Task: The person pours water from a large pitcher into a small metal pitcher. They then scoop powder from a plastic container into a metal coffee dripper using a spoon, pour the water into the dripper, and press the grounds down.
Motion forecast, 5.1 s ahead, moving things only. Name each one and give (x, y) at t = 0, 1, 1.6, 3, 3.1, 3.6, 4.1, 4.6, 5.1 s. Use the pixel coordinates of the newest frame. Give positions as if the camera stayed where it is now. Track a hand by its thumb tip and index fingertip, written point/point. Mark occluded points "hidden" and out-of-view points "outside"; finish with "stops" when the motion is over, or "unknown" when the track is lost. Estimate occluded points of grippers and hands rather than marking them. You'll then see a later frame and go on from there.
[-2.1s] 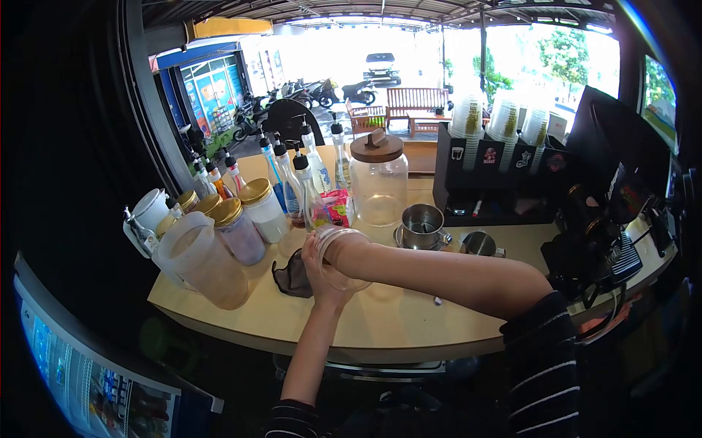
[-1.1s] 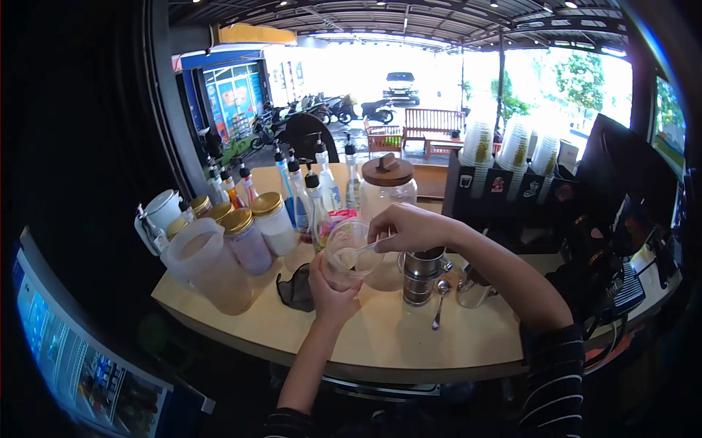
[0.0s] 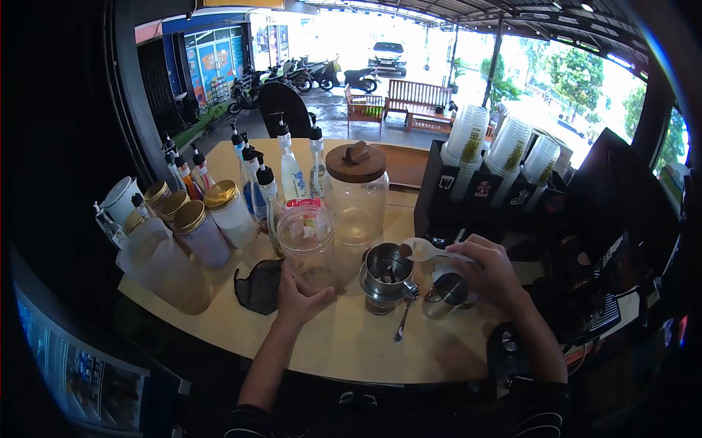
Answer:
white plastic spoon: (427, 251) (428, 255) (410, 264) hidden hidden hidden hidden hidden hidden
left hand: (333, 289)/(299, 254) (334, 290)/(301, 254) (333, 292)/(299, 257) (327, 294)/(288, 254) (329, 294)/(289, 255) (351, 304)/(332, 278) (397, 293)/(375, 247) (396, 289)/(375, 246) (397, 306)/(356, 252)
right hand: (455, 263)/(450, 252) (454, 270)/(450, 257) (438, 280)/(434, 267) (337, 235)/(311, 227) (363, 236)/(333, 219) (470, 296)/(469, 292) (469, 301)/(469, 300) stops

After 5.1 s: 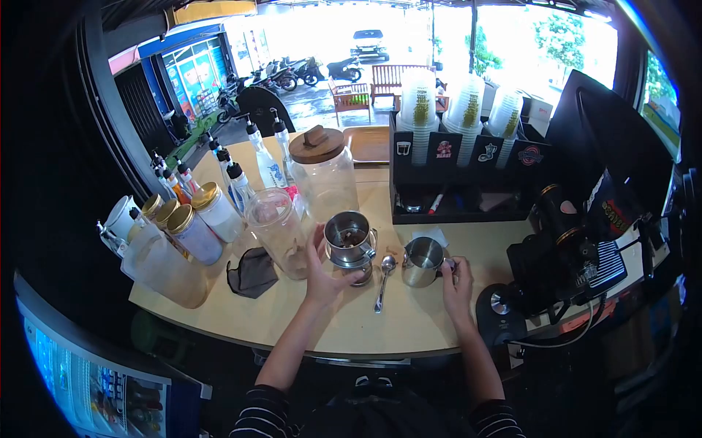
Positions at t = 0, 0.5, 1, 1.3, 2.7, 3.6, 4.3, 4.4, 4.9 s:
small metal pitcher: (422, 262) (423, 262) (426, 242) (410, 215) (373, 196) (379, 190) (428, 261) (429, 261) (411, 271)
left hand: (362, 271)/(318, 225) (367, 275)/(332, 231) (360, 255)/(338, 221) (359, 256)/(341, 224) (358, 257)/(341, 227) unknown
right hand: (445, 264)/(446, 264) (445, 264)/(446, 269) (450, 230)/(459, 235) (431, 195)/(441, 199) (378, 175)/(396, 171) (397, 169)/(413, 169) (457, 251)/(461, 254) (457, 258)/(461, 261) (427, 274)/(434, 272)

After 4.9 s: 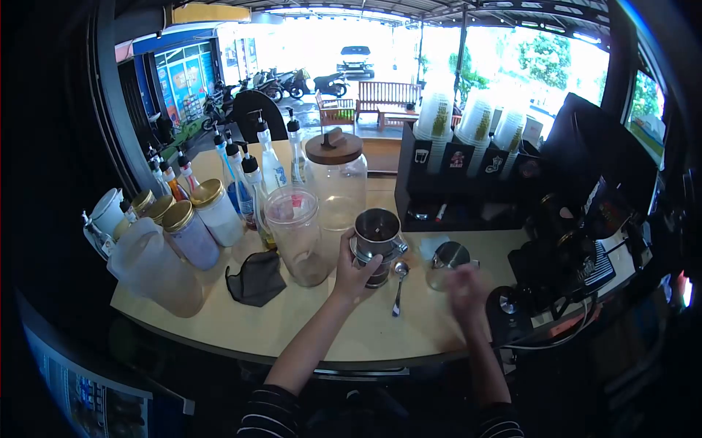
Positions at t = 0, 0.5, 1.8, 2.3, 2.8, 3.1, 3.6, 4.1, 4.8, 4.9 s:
metal spoon: (398, 288) (407, 271) (381, 222) (381, 221) (380, 221) (380, 220) (378, 226) (376, 224) (375, 221) (379, 217)
right hand: (449, 275)/(455, 273) (409, 283)/(416, 287) (395, 221)/(392, 217) (389, 219)/(381, 216) (395, 227)/(390, 220) (395, 221)/(389, 217) (393, 232)/(385, 227) (393, 222)/(387, 225) (390, 218)/(386, 221) (395, 214)/(393, 215)

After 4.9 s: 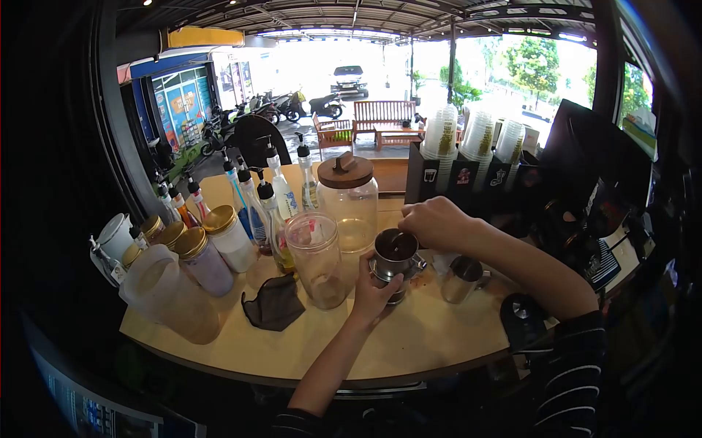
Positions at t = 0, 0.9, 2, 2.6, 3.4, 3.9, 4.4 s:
metal coffee dripper: (395, 254) (390, 255) (386, 260) (389, 256) (397, 250) (395, 235) (394, 235)
left hand: (404, 276)/(379, 251) (402, 276)/(380, 251) (390, 273)/(390, 258) (401, 281)/(380, 248) (417, 267)/(385, 233) (402, 263)/(390, 213) (399, 262)/(393, 210)
right hand: (412, 234)/(411, 234) (408, 253)/(408, 247) (404, 256)/(403, 245) (409, 255)/(408, 246) (418, 242)/(411, 243) (427, 232)/(418, 233) (419, 238)/(414, 234)

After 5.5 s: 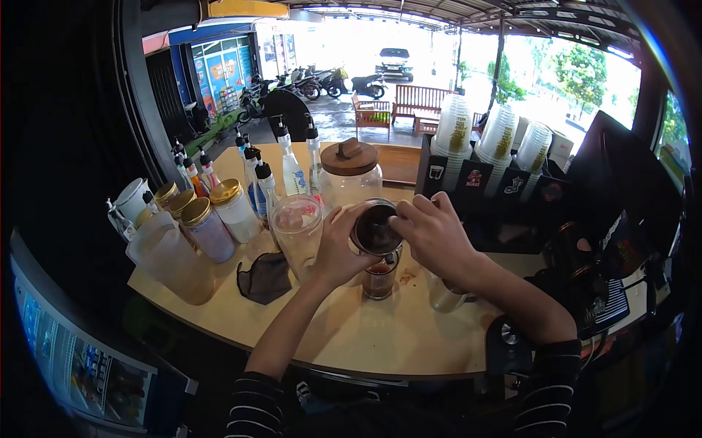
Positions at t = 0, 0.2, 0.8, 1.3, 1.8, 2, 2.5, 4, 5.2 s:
metal spoon: (383, 228) (383, 231) (379, 231) (380, 228) (382, 231) (381, 234) (386, 230) (390, 231) (394, 238)
left hand: (384, 255)/(371, 204) (383, 259)/(378, 206) (372, 256)/(372, 201) (390, 254)/(365, 208) (391, 249)/(362, 211) (388, 255)/(366, 210) (384, 259)/(365, 213) (394, 255)/(368, 214) (388, 267)/(384, 215)
right hand: (412, 234)/(401, 227) (404, 238)/(400, 233) (402, 230)/(401, 228) (399, 243)/(397, 237) (403, 247)/(403, 240) (400, 253)/(399, 244) (407, 243)/(404, 232) (417, 246)/(416, 231) (414, 244)/(412, 240)

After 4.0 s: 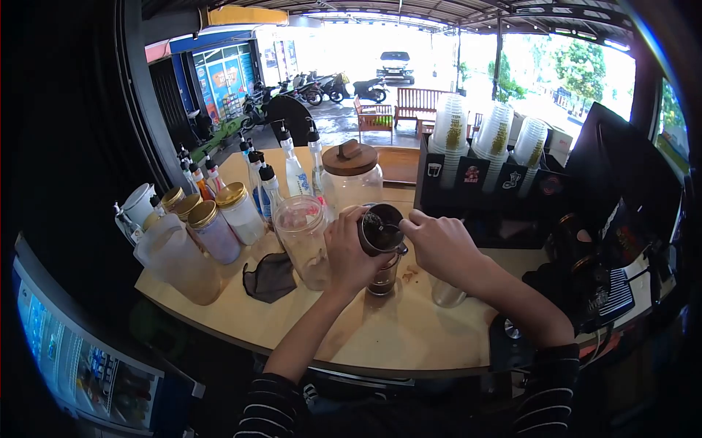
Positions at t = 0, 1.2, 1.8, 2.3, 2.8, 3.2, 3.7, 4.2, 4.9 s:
metal coffee dripper: (382, 230) (385, 234) (381, 239) (379, 244) stops
small metal pitcher: (448, 292) (448, 292) (448, 292) (448, 292) (448, 292) (448, 292) (453, 282) (447, 237) (409, 206)
metal spoon: (388, 226) (392, 232) (394, 231) (387, 236) (386, 225) (368, 216) (351, 227) stops
left hand: (394, 250)/(366, 210) (388, 262)/(382, 210) (389, 261)/(369, 217) (384, 265)/(369, 220) (380, 244)/(381, 224) (368, 227)/(365, 223) (340, 226)/(338, 221) (335, 228)/(335, 224) (335, 229)/(336, 225)
right hand: (415, 239)/(414, 225) (412, 237)/(410, 233) (420, 236)/(413, 229) (402, 238)/(400, 229) (382, 230)/(389, 211) (468, 255)/(468, 245) (474, 282)/(472, 287) (472, 217)/(476, 226) (415, 185)/(429, 185)

